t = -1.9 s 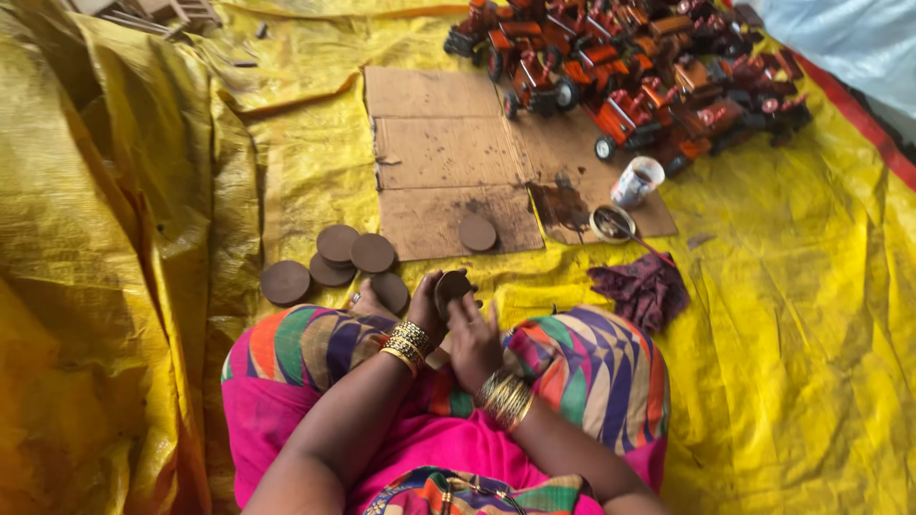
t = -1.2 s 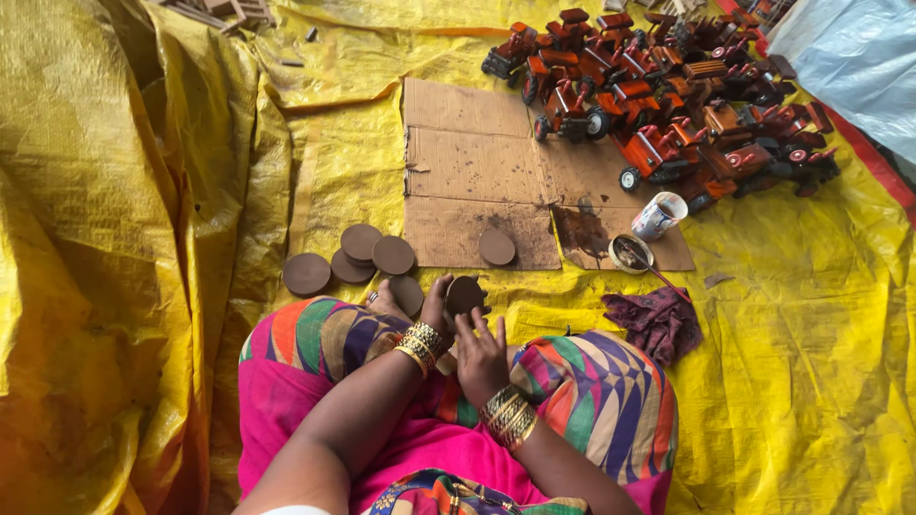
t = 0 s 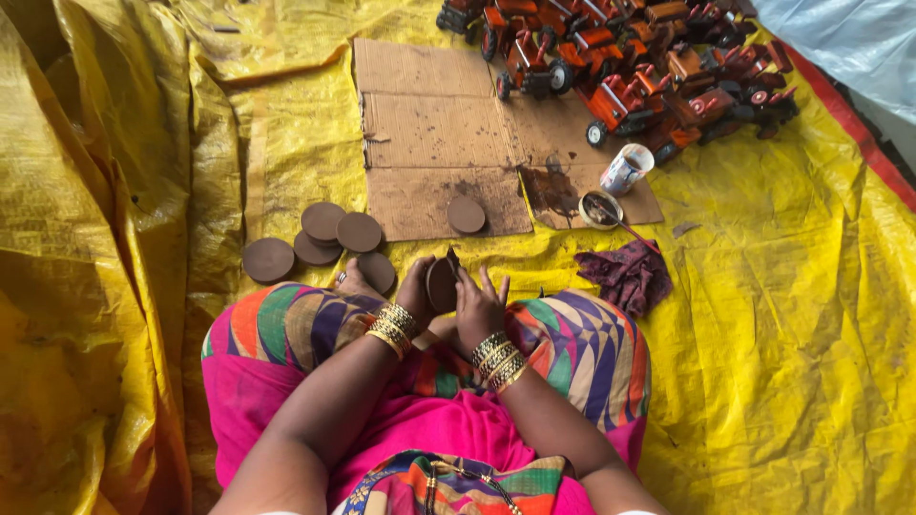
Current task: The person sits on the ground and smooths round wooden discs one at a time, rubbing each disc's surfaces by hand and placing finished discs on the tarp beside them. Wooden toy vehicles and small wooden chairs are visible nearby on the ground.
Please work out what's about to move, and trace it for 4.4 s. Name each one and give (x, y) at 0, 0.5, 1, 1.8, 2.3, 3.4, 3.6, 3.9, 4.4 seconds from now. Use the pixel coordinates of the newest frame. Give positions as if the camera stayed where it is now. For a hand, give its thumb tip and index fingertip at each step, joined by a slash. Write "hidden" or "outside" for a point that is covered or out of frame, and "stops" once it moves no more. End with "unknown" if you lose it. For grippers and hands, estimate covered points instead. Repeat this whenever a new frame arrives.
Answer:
round brown wooden disc: (441, 286) (474, 288) (493, 293) (500, 306) hidden (500, 314) (503, 312) (516, 306) (521, 305)
small dark sandpaper piece: (454, 262) (485, 269) (508, 263) (521, 274) (508, 292) hidden hidden (535, 284) (533, 285)
left hand: (429, 251)/(455, 253) (472, 255)/(500, 265) (508, 305)/(511, 294) (510, 315)/(511, 301) (505, 333)/(506, 321) (509, 327)/(508, 316) (510, 325)/(512, 310) (522, 322)/(524, 307) (527, 320)/(532, 302)
right hand: (454, 291)/(458, 271) (482, 278)/(497, 247) (509, 266)/(507, 250) (502, 262)/(513, 273) (488, 281)/(510, 281) (510, 271)/(514, 284) (513, 265)/(514, 277) (534, 260)/(528, 269) (541, 255)/(536, 268)

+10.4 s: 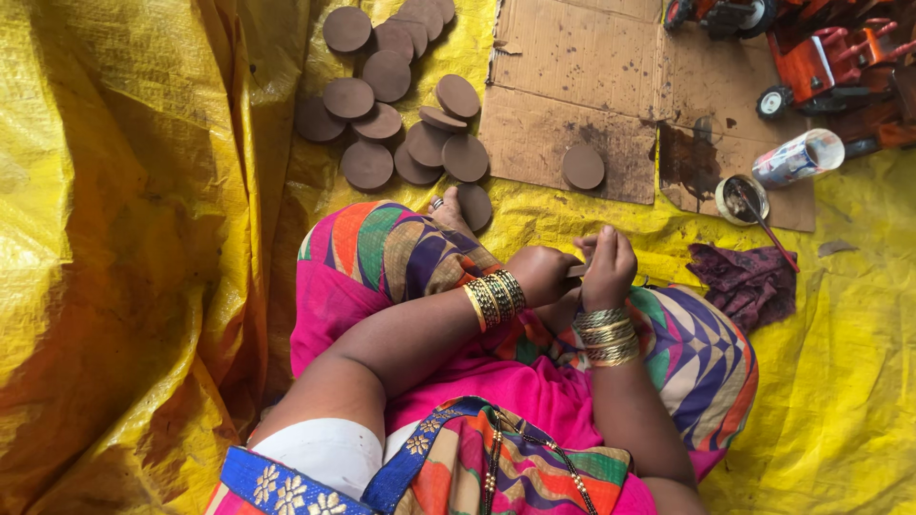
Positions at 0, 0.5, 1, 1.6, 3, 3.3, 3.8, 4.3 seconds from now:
left hand: (577, 285)/(576, 273) (577, 293)/(572, 282) (579, 296)/(575, 282) (571, 289)/(566, 279) (579, 301)/(592, 292) (567, 292)/(567, 280) (583, 294)/(596, 280) (576, 289)/(562, 279)
right hand: (608, 230)/(588, 243) (596, 239)/(587, 250) (604, 242)/(602, 234) (594, 240)/(594, 222) (594, 239)/(584, 229) (592, 239)/(587, 223) (592, 242)/(587, 231) (604, 232)/(599, 223)

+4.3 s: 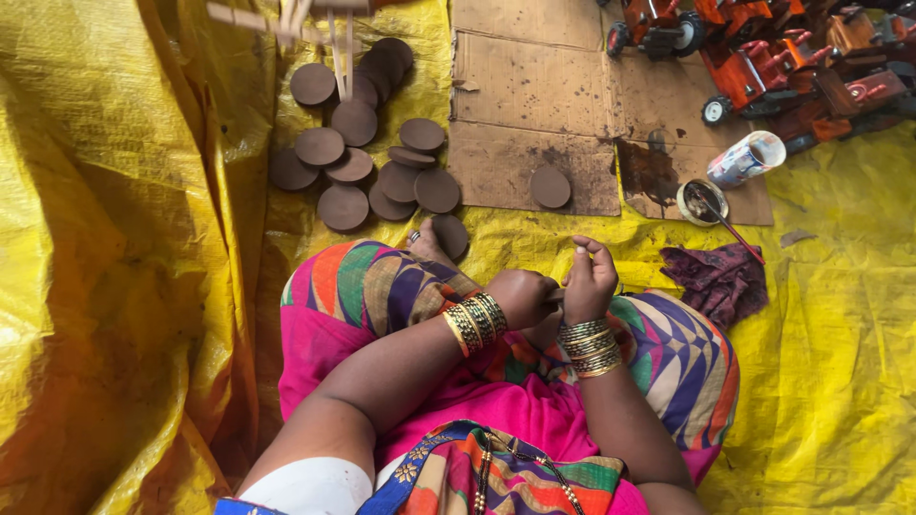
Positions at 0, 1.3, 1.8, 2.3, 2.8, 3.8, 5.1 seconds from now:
round brown wooden disc: (555, 295) (568, 292) (572, 289) (563, 285) (568, 289) (574, 294) (549, 293)
left hand: (560, 306)/(546, 299) (565, 306)/(560, 295) (566, 302)/(579, 284) (563, 301)/(555, 291) stops
right hand: (580, 249)/(574, 241) (584, 251)/(578, 243) (580, 249)/(576, 241) (585, 238)/(578, 232) (598, 243)/(594, 236) (584, 241)/(579, 235) (582, 235)/(576, 228)

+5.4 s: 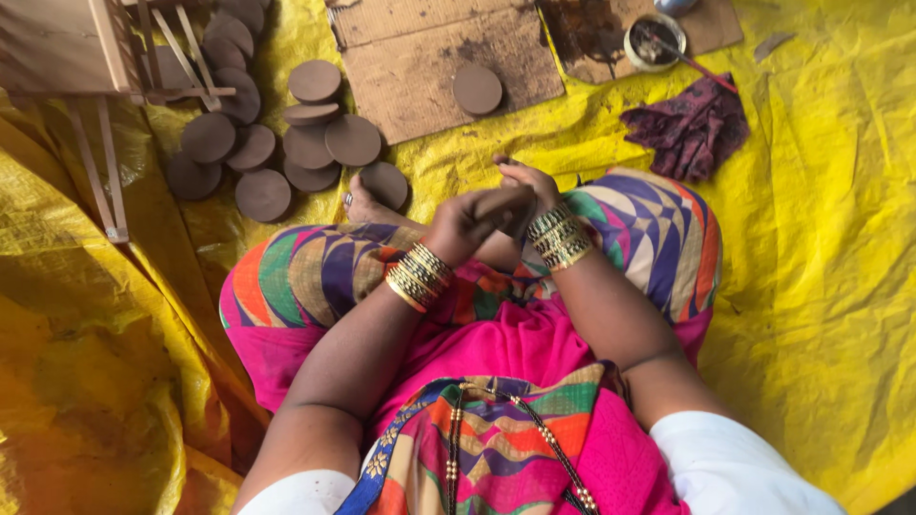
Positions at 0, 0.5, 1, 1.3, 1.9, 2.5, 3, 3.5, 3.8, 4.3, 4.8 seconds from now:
round brown wooden disc: (502, 202) (426, 154) (434, 139) (427, 139) (461, 149) (459, 163) (453, 171) (454, 175) (457, 175) (453, 170) (457, 177)
small dark sandpaper piece: (512, 222) (474, 234) (465, 205) (512, 165) (481, 158) (460, 175) (460, 174) (478, 155) (468, 168) (456, 165) (462, 162)
left hand: (508, 220)/(511, 195) (427, 150)/(422, 138) (435, 133)/(429, 124) (428, 129)/(423, 121) (447, 136)/(458, 124) (419, 131)/(459, 121) (411, 133)/(451, 122) (424, 136)/(456, 128) (426, 137)/(461, 127) (413, 131)/(457, 123) (414, 134)/(461, 126)
right hand: (503, 158)/(497, 150) (456, 208)/(460, 213) (460, 220)/(456, 210) (503, 175)/(507, 159) (482, 165)/(481, 132) (471, 176)/(469, 160) (451, 192)/(458, 157) (479, 162)/(492, 149) (468, 184)/(484, 148) (462, 191)/(453, 168) (464, 185)/(460, 165)

